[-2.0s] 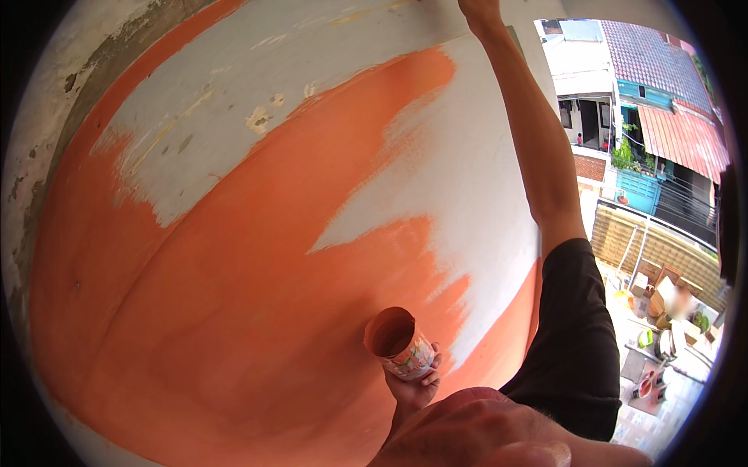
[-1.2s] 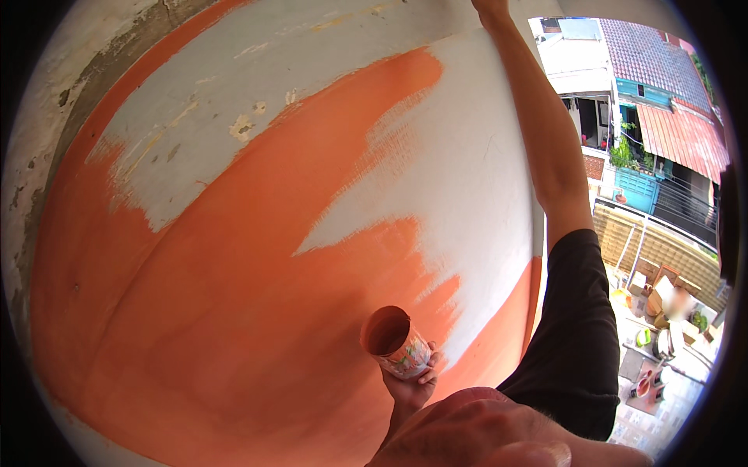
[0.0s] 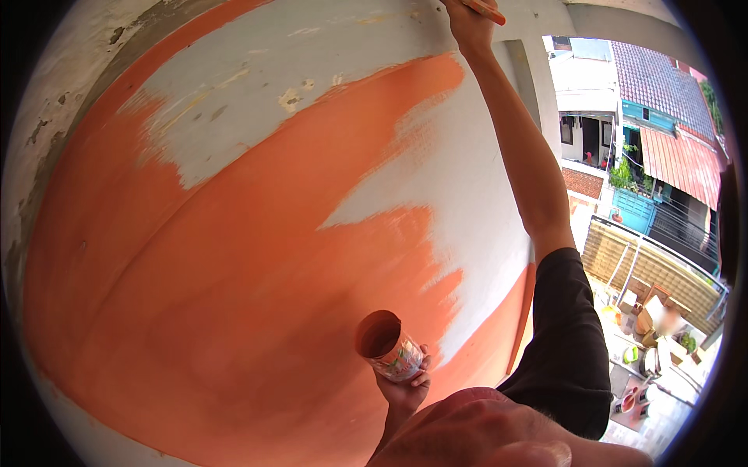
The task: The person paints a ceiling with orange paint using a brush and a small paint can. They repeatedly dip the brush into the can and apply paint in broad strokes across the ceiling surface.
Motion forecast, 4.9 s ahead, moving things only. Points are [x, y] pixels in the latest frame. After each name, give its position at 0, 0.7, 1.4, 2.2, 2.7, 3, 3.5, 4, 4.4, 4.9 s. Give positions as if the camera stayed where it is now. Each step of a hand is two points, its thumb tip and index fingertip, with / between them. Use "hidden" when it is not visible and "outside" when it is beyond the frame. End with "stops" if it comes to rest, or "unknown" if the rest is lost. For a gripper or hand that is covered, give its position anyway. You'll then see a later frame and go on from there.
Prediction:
wide paintbrush with orange handle: [477, 6] [387, 7] [297, 37] [204, 62] [217, 30] [192, 43] outside [122, 44] outside [137, 15]
right hand: outside outside [268, 25]/[276, 10] [184, 70]/[177, 57] outside outside outside [126, 15]/outside outside outside

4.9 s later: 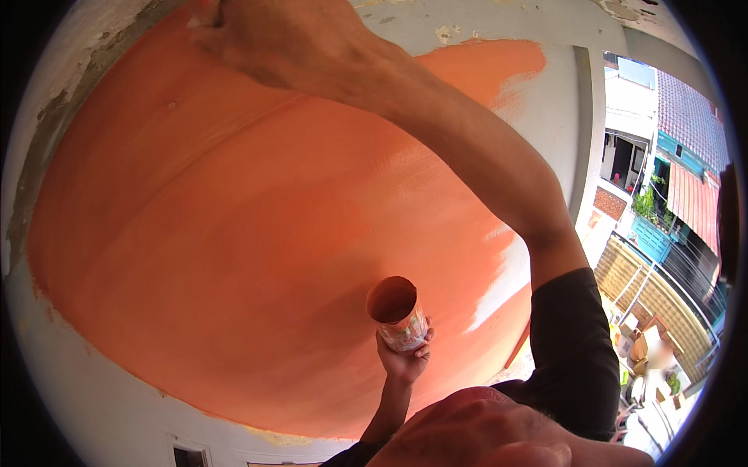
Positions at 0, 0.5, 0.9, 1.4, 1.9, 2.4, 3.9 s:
wide paintbrush with orange handle: [206, 14] [533, 8] [168, 53] [534, 29] [316, 40] hidden [337, 41]
right hand: [247, 1]/outside outside [233, 72]/[220, 58] outside outside/[346, 10] outside [335, 43]/[340, 16]

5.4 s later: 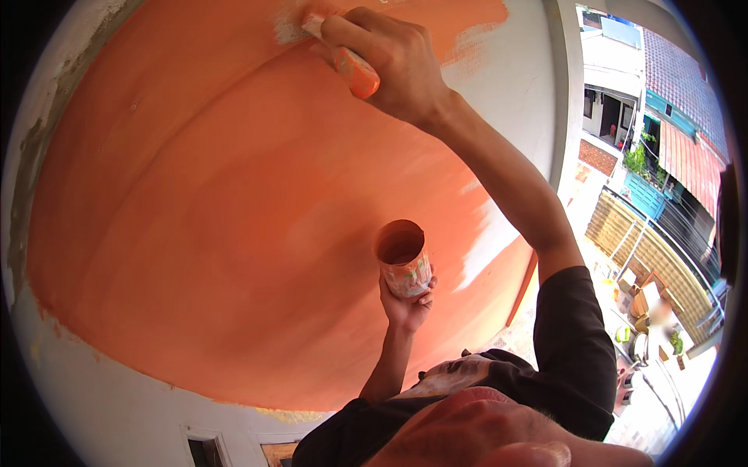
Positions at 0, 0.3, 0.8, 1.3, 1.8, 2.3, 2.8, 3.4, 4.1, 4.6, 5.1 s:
small orange paint can: [403, 258] [405, 262] [416, 273] [419, 275] [412, 269] [403, 270] [404, 269] [401, 267] [401, 267] [402, 266] [389, 298]
wide paintbrush with orange handle: [333, 49] [389, 112] [460, 214] [471, 231] [393, 17] outside outside outside outside outside [641, 103]
left hand: [382, 269]/[420, 258] [384, 273]/[418, 262] [393, 281]/[424, 268] [395, 283]/[424, 269] [387, 281]/[416, 263] [378, 283]/[408, 262] [380, 281]/[412, 261] [377, 281]/[409, 259] [377, 279]/[411, 259] [376, 275]/[414, 260] [380, 300]/[410, 283]
right hand: [339, 44]/[332, 37] [361, 126]/[379, 110] [472, 196]/[468, 202] [480, 216]/[478, 219] [411, 7]/[409, 4] outside outside unknown

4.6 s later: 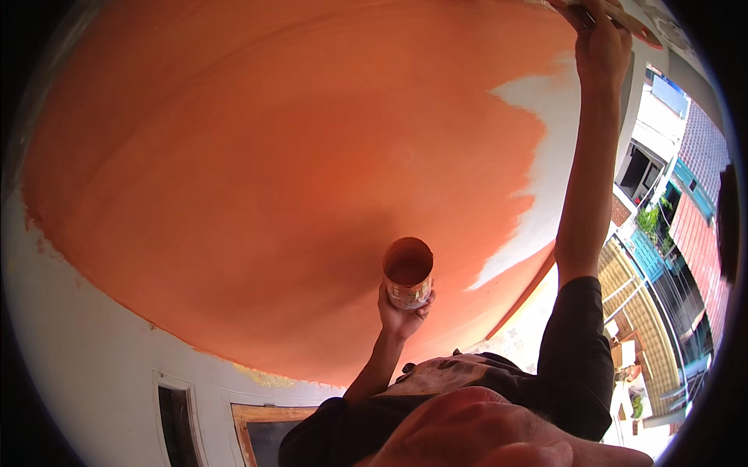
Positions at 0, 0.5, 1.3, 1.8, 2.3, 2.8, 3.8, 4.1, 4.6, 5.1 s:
small orange paint can: [408, 273] [391, 299] [389, 331] [386, 330] [396, 324] [414, 311] [450, 312] [447, 315] [444, 317] [451, 317]
wide paintbrush with orange handle: [598, 13] [659, 194] [604, 288] [576, 285] [575, 282] [570, 268] [494, 289] [469, 298] [457, 301] [468, 294]
left hand: [383, 276]/[419, 271] [382, 299]/[412, 290] [393, 322]/[414, 309] [395, 321]/[410, 308] [397, 322]/[421, 305] [402, 312]/[432, 303] [419, 291]/[452, 290] [420, 291]/[452, 286] [418, 296]/[449, 295] [421, 296]/[453, 295]
right hand: outside [640, 157]/[636, 156] [609, 295]/[610, 292] [584, 290]/[580, 288] [583, 287]/[580, 282] [580, 274]/[576, 269] [488, 293]/[492, 294] [458, 308]/[467, 304] [455, 306]/[450, 298] [460, 303]/[464, 296]

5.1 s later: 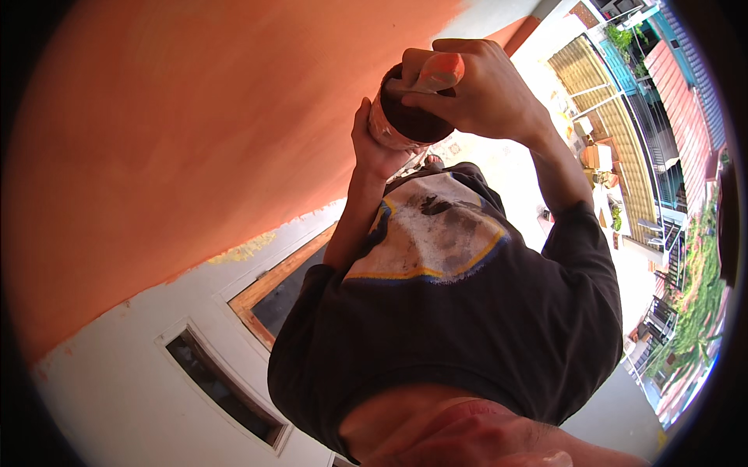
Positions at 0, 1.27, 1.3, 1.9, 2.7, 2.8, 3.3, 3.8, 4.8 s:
small orange paint can: [407, 112] [416, 93] [416, 93] [415, 90] [416, 87] [417, 90] [412, 87] [394, 84] [370, 72]
wide paintbrush with orange handle: [423, 79] [483, 76] [483, 76] [464, 46] [479, 45] [471, 51] [481, 29] [465, 3] hidden
left hand: [356, 94]/[402, 83] [362, 99]/[400, 85] [361, 100]/[400, 85] [356, 93]/[394, 76] [355, 96]/[389, 80] [356, 98]/[390, 81] [352, 96]/[383, 79] [345, 91]/[384, 76] [333, 83]/[376, 61]
right hand: [414, 95]/[418, 84] [449, 69]/[467, 67] [448, 68]/[466, 66] [447, 41]/[453, 43] [452, 40]/[464, 44] [443, 49]/[453, 46] [451, 25]/[467, 36] outside unknown

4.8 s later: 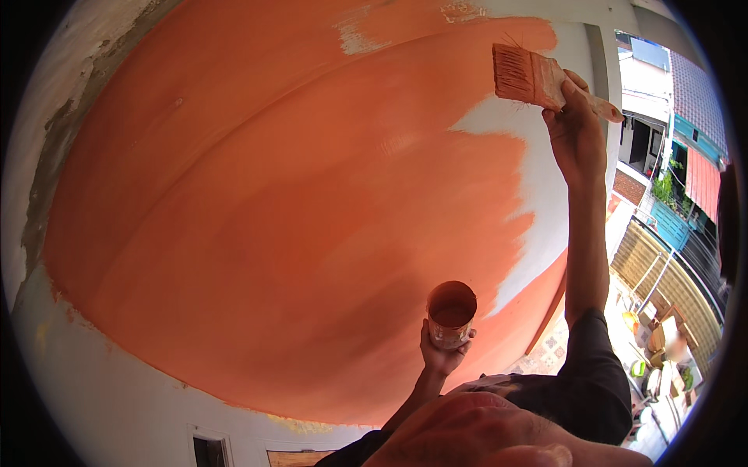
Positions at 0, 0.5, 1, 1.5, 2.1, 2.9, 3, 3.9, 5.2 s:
wide paintbrush with orange handle: [549, 85] [433, 27] [535, 17] [246, 82] [303, 23] [345, 17] [382, 13] [489, 15] [332, 90]
right hand: [570, 84]/[559, 70] [432, 4]/outside outside [286, 104]/[251, 95] [321, 25]/[321, 19] outside outside outside [347, 79]/[322, 62]

